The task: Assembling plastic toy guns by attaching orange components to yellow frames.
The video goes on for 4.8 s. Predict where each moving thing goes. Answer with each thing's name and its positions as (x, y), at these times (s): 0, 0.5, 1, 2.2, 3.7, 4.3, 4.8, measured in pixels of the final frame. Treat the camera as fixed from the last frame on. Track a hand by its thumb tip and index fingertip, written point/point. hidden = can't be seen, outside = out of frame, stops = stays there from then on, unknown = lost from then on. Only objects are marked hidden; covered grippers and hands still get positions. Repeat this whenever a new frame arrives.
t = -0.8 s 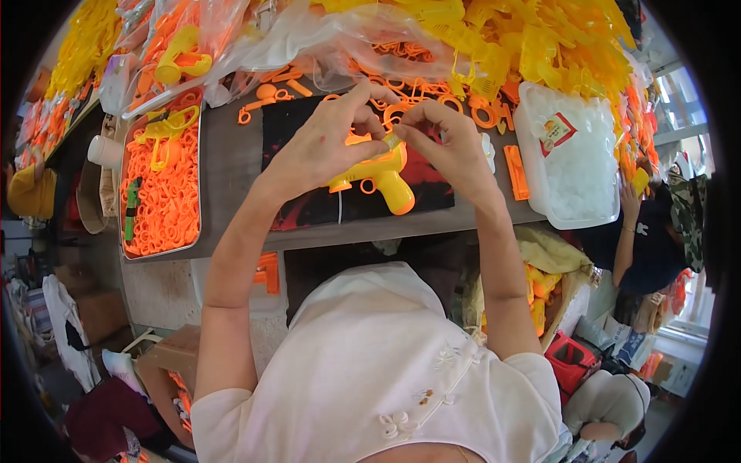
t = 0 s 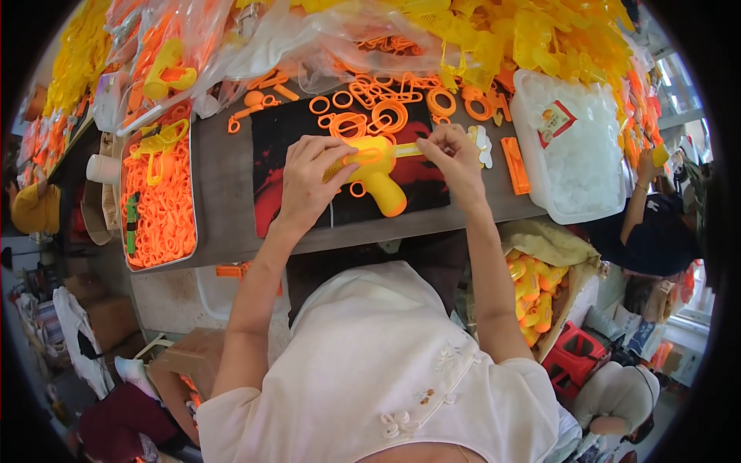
yellow toy gun with orange trim: (373, 164) (370, 167) (370, 166) (370, 167) (533, 293) hidden hidden
narrow sticker strip: (406, 149) (368, 156) (366, 156) (363, 161) hidden hidden hidden
left hand: (354, 169)/(350, 153) (351, 169)/(352, 153) (352, 170)/(347, 154) (348, 176)/(356, 165) (405, 240)/(422, 213) (412, 248)/(422, 223) (168, 103)/(162, 94)
right hand: (420, 142)/(428, 150) (383, 150)/(395, 153) (385, 151)/(394, 152) (376, 158)/(374, 141) (530, 319)/(521, 304) (521, 246)/(530, 241) (425, 180)/(423, 173)

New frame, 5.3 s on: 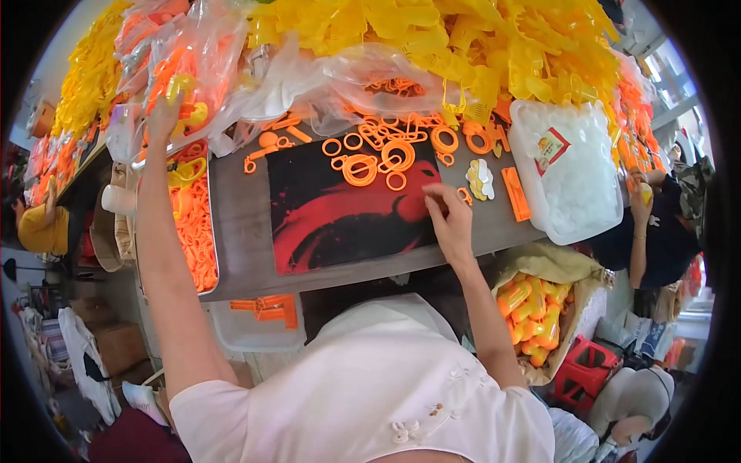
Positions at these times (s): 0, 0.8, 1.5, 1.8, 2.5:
yellow toy gun frame: (183, 98) (303, 210) (397, 206) (401, 202) (400, 197)
left hand: (173, 101)/(162, 92) (314, 225)/(296, 185) (412, 232)/(406, 176) (416, 228)/(413, 174) (418, 223)/(415, 160)
right hand: (425, 203)/(423, 191) (430, 172)/(425, 183) (439, 201)/(433, 157) (439, 204)/(426, 166) (436, 210)/(426, 162)

